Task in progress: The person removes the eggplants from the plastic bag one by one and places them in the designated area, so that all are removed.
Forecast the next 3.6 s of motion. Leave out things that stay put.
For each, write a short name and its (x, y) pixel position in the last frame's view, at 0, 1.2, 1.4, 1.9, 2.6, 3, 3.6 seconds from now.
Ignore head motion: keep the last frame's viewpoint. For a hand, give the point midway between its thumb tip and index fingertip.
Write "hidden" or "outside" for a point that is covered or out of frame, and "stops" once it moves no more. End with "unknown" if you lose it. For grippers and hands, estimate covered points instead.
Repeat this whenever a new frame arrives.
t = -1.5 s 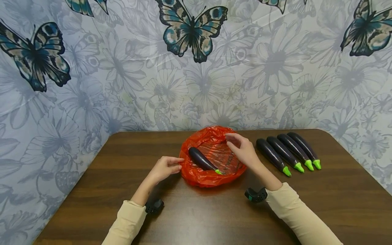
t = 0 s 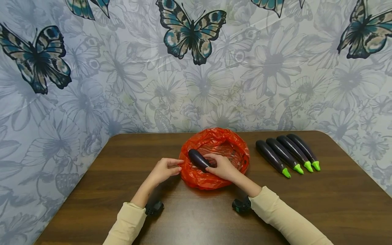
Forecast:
dark purple eggplant: (202, 162) (234, 146) (249, 143) (288, 137) (316, 140) (316, 145) hidden
right hand: (205, 164) (238, 147) (253, 143) (293, 137) (320, 140) (321, 145) unknown

